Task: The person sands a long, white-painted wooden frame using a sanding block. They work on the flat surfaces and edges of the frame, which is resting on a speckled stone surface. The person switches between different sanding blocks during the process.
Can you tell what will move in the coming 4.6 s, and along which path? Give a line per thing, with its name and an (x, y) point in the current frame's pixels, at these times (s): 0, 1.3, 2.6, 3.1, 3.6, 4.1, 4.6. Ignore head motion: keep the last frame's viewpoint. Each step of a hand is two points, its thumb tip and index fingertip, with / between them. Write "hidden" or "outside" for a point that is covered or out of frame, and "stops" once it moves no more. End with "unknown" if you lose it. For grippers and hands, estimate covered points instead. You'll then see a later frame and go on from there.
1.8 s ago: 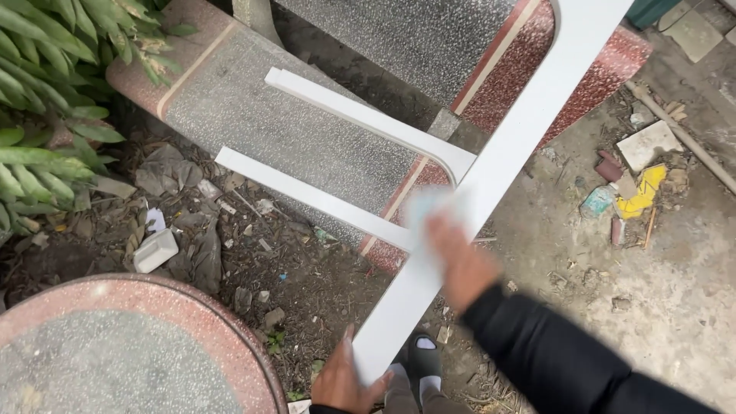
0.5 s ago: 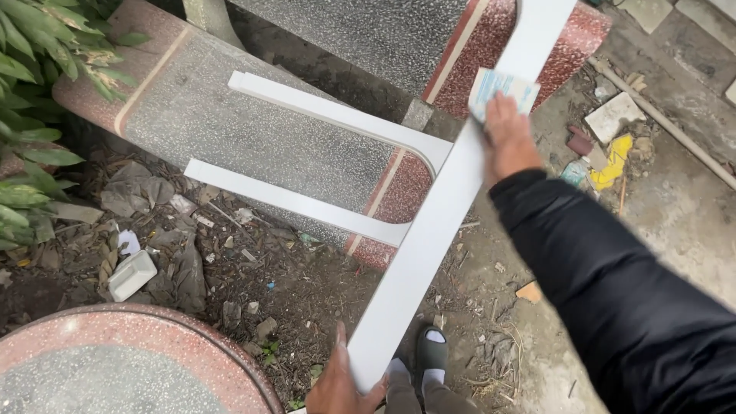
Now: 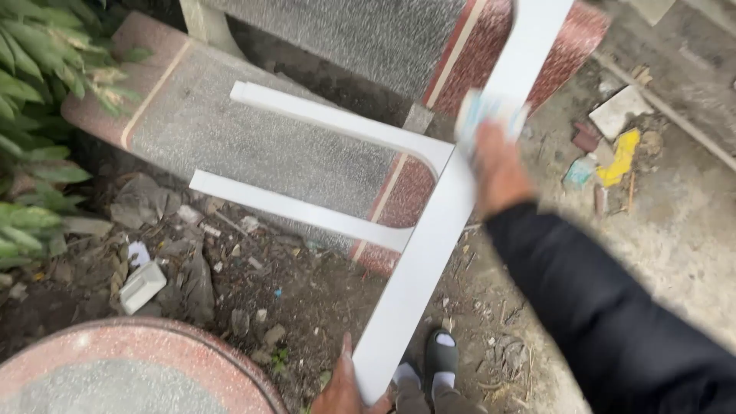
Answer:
folded sandpaper: (491, 118) (448, 157) (475, 131) (500, 181) (496, 180) (477, 195) (565, 45)
left hand: (389, 389)/(338, 332) (373, 272)/(398, 283) (447, 282)/(391, 244) (483, 198)/(445, 177) (480, 180)/(471, 165) (480, 195)/(444, 213) (490, 204)/(458, 186)
right hand: (471, 170)/(473, 143) (480, 187)/(458, 158) (494, 168)/(478, 139) (519, 176)/(527, 186) (512, 195)/(492, 193) (500, 222)/(494, 191) (588, 65)/(551, 43)

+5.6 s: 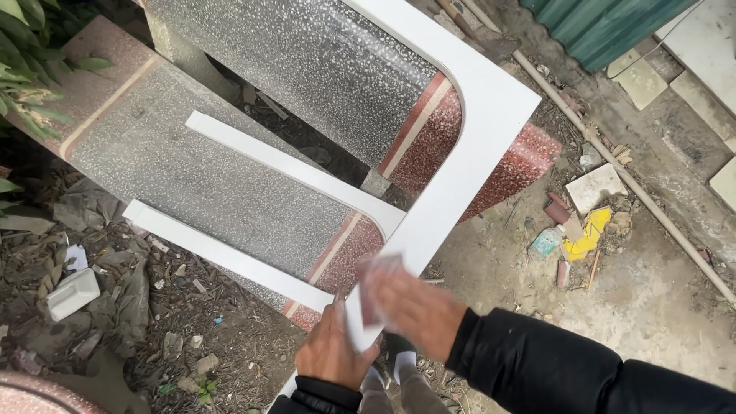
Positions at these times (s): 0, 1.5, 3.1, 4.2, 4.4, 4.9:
folded sandpaper: (381, 285) (409, 218) (519, 89) (506, 114) (466, 70) (493, 82)
left hand: (378, 344)/(337, 294) (383, 342)/(342, 290) (405, 319)/(368, 255) (483, 205)/(442, 157) (484, 205)/(440, 155) (457, 244)/(417, 195)
right hand: (401, 267)/(381, 255) (433, 235)/(414, 201) (502, 129)/(492, 97) (513, 140)/(487, 108) (493, 87)/(447, 71) (504, 112)/(479, 81)

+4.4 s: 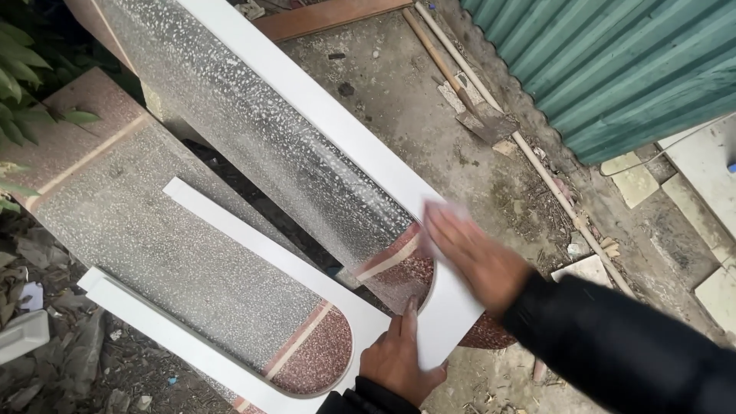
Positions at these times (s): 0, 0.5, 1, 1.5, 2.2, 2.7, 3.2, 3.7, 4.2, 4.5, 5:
folded sandpaper: (444, 227) (470, 248) (477, 268) (426, 198) (446, 217) (402, 187) (360, 138) (317, 95) (319, 91) (361, 140) (296, 79)
left hand: (449, 366)/(411, 295) outside/(380, 340) outside/(381, 344) outside/(395, 339) (397, 376)/(392, 342) (341, 354)/(319, 312) (365, 183)/(317, 139) (300, 118)/(264, 86) (297, 113)/(264, 86) (299, 114)/(267, 88) (302, 123)/(272, 100)
right hand: (471, 247)/(424, 227) (479, 280)/(455, 249) (488, 295)/(468, 261) (424, 232)/(405, 196) (468, 243)/(428, 214) (407, 220)/(383, 188) (367, 171)/(344, 142) (329, 129)/(307, 103) (329, 127)/(307, 101) (368, 171)/(345, 145) (307, 105)/(286, 87)

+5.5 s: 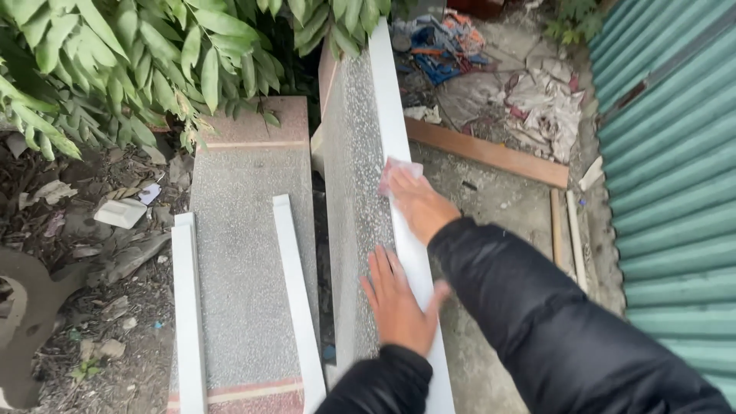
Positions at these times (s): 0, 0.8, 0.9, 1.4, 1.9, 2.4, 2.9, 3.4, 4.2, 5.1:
folded sandpaper: (401, 177) (406, 146) (404, 161) (401, 166) (397, 168) (393, 107) (390, 41) hidden hidden (396, 30)
left hand: (441, 282)/(390, 249) (443, 303)/(382, 265) (440, 305)/(381, 266) (442, 303)/(383, 260) (440, 272)/(372, 239) (431, 221)/(366, 187) (434, 229)/(366, 189) (435, 222)/(367, 187) (431, 226)/(367, 191) (440, 205)/(373, 182)
right hand: (410, 207)/(390, 184) (411, 166)/(392, 159) (428, 180)/(388, 171) (429, 176)/(390, 172) (401, 159)/(379, 172) (391, 100)/(375, 98) (396, 48)/(392, 60) (384, 38)/(398, 48) (390, 51)/(387, 58) (395, 48)/(385, 41)

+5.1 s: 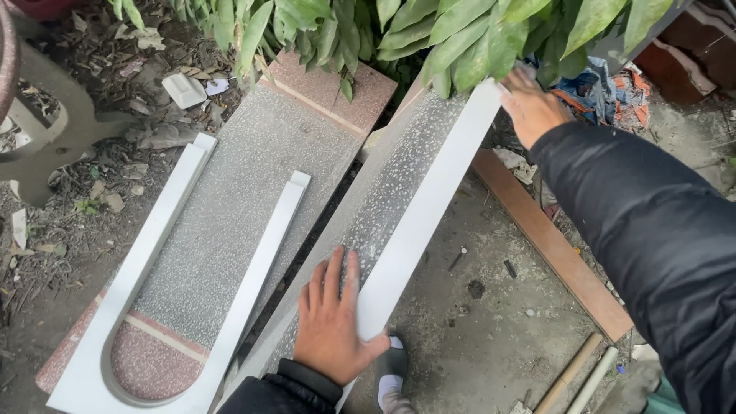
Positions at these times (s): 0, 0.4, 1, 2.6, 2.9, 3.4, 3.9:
folded sandpaper: (509, 84) (466, 119) (465, 117) (430, 164) (412, 187) (373, 255) (344, 304)
left hand: (401, 337)/(349, 253) (393, 337)/(359, 265) (377, 340)/(353, 269) (371, 338)/(354, 267) (369, 341)/(352, 269) (373, 341)/(350, 272) outside
right hand: (491, 107)/(490, 87) (474, 145)/(444, 116) (473, 164)/(443, 120) (435, 166)/(419, 154) (436, 216)/(422, 177) (386, 248)/(366, 222) (357, 331)/(340, 321)

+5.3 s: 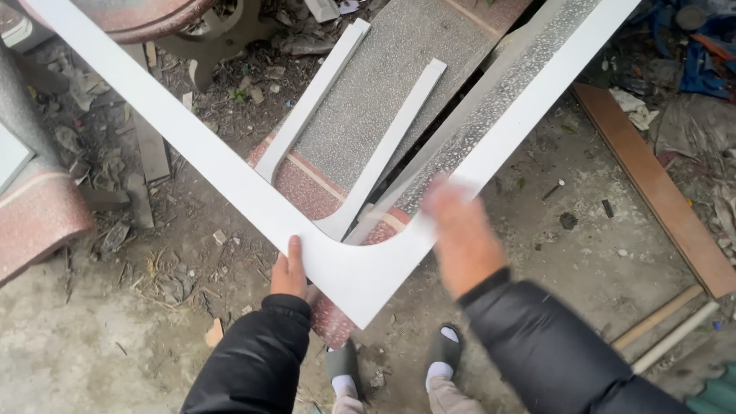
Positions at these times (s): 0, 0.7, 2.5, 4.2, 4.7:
folded sandpaper: (449, 198) (480, 280) (350, 328) (503, 150) (432, 208)
left hand: (294, 231)/(294, 243) (425, 279)/(409, 237) (296, 267)/(321, 220) (369, 295)/(365, 241) (439, 242)/(414, 167)
right hand: (438, 237)/(428, 204) (477, 301)/(483, 273) (365, 357)/(356, 311) (490, 175)/(503, 152) (448, 190)/(442, 199)

